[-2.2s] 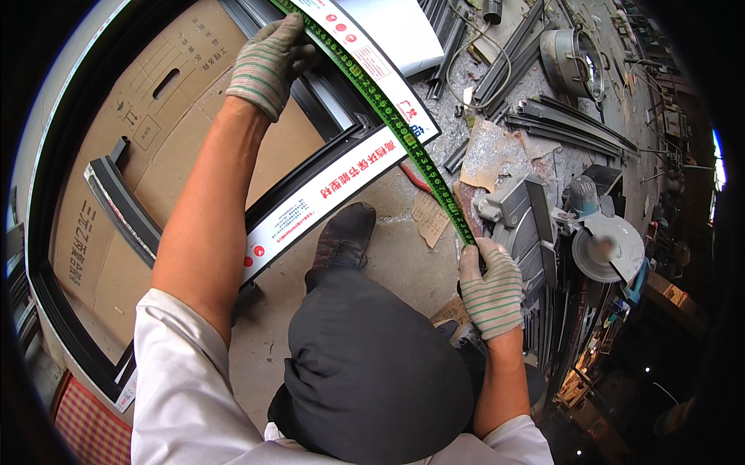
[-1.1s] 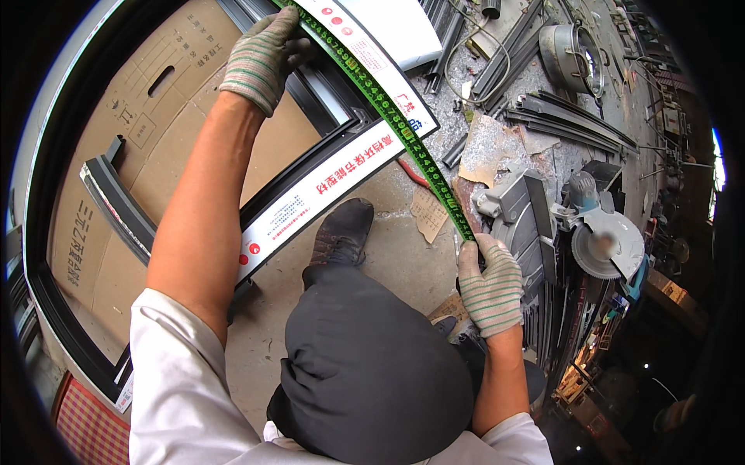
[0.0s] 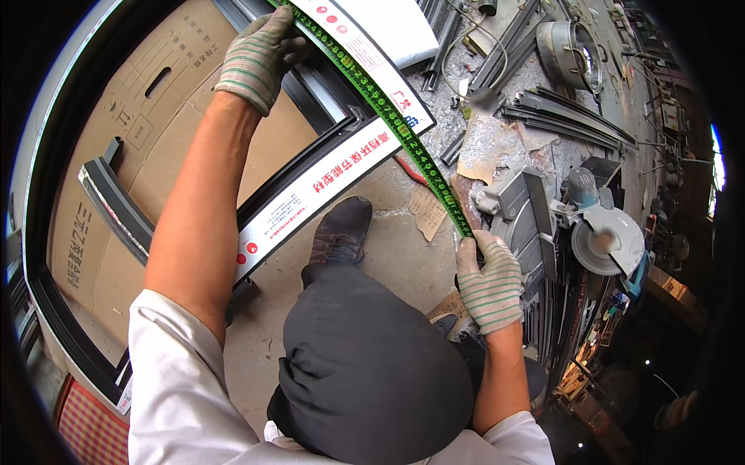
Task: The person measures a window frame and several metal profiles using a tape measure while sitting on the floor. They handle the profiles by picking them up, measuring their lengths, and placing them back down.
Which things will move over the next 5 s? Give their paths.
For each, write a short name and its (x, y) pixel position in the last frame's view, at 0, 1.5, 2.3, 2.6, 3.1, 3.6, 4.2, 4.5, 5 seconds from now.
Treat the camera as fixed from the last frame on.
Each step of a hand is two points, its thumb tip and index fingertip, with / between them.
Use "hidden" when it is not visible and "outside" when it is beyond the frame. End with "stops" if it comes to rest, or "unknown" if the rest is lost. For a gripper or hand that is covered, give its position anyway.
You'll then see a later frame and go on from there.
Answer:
tape measure with green blade: (382, 103) (435, 173) (588, 314) (557, 310) (548, 299) (515, 258) (489, 226) (477, 232) (492, 260)
left hand: (294, 2)/(298, 13) outside (544, 342)/(559, 333) (512, 335)/(513, 323) (494, 308)/(491, 300) (505, 307)/(513, 294) (512, 322)/(514, 301) (516, 329)/(520, 310) (519, 338)/(523, 321)
right hand: (471, 242)/(472, 239) (474, 305)/(463, 299) (495, 345)/(485, 338) (485, 347)/(471, 336) (467, 337)/(471, 317) (440, 318)/(435, 306) (420, 295)/(417, 291) (429, 285)/(429, 283) (483, 285)/(479, 288)

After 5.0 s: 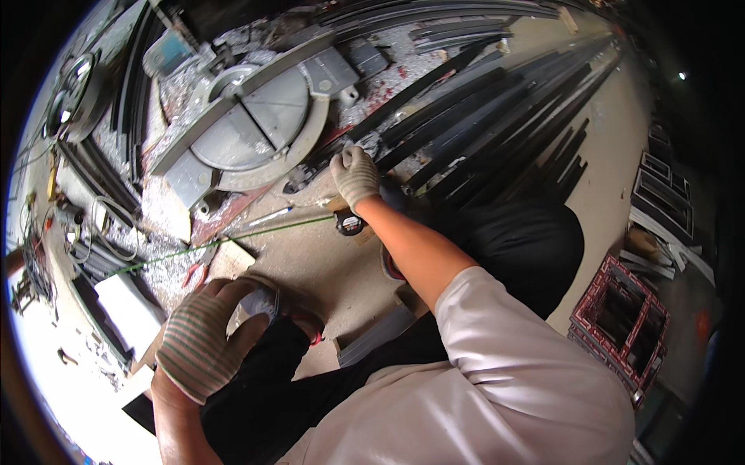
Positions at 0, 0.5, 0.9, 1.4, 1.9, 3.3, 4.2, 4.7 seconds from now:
dark gray metal profile: (413, 92) (413, 92) (413, 92) (420, 80) (429, 79) (402, 101) (429, 87) (280, 147)
right hand: (336, 155)/(348, 151) (390, 135)/(397, 144) (355, 133)/(366, 150) (341, 119)/(343, 126) (355, 113)/(359, 122) (299, 179)/(303, 176) (350, 125)/(353, 129) (225, 261)/(232, 247)

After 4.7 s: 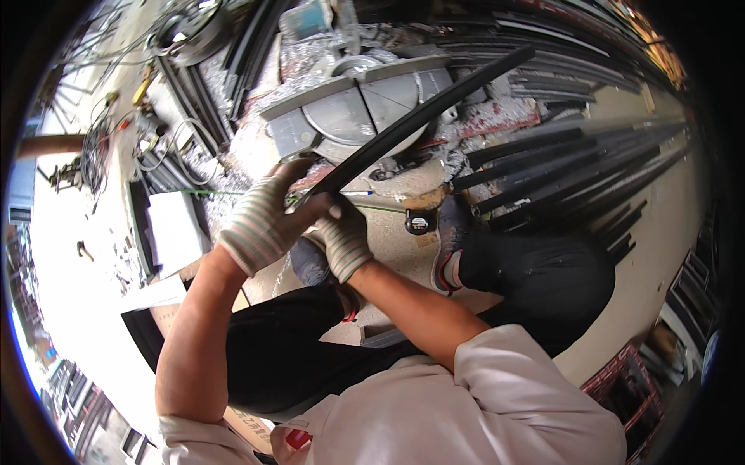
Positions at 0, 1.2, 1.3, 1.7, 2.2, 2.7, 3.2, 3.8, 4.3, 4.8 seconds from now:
tape measure with green blade: (361, 203) (361, 203) (361, 203) (289, 197) (291, 191) (283, 204) (295, 214) (294, 213) (293, 217) (293, 219)
dark gray metal profile: (413, 121) (277, 155) (243, 184) (231, 229) (224, 235) (215, 231) (224, 234) (223, 230) stops
left hand: (321, 201)/(311, 164) (264, 189)/(246, 176) (278, 196)/(280, 194) (248, 208)/(257, 209) (236, 216)/(250, 214) (224, 214)/(241, 207) (215, 218)/(236, 204) (212, 219)/(228, 205) (211, 217)/(220, 211) (209, 220)/(219, 213)
right hand: (308, 206)/(315, 199) (356, 211)/(373, 206) (323, 225)/(340, 219) (391, 226)/(404, 199) (418, 234)/(417, 208) (427, 250)/(428, 245) (437, 249)/(437, 240) (437, 238)/(435, 225) (430, 234)/(427, 222) (425, 231)/(424, 218)

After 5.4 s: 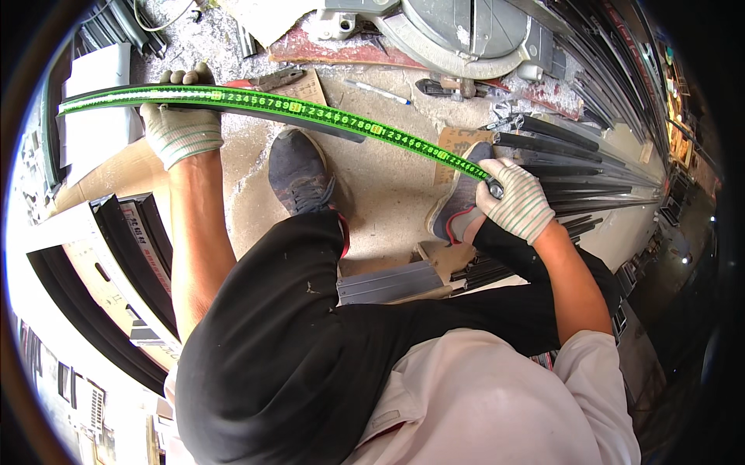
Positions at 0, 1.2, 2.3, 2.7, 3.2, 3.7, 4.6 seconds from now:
tape measure with green blade: (293, 107) (305, 78) (342, 82) stops
dark gray metal profile: (212, 106) (217, 127) outside (512, 44) (525, 133) (539, 149) (529, 141)
left hand: (144, 97)/(169, 81) (173, 93)/(180, 101) unknown
right hand: (485, 184)/(482, 165) (431, 138)/(437, 124) (559, 104)/(509, 82) (619, 152)/(607, 148) (559, 141)/(546, 143) (543, 145)/(531, 142) (471, 229)/(469, 240)

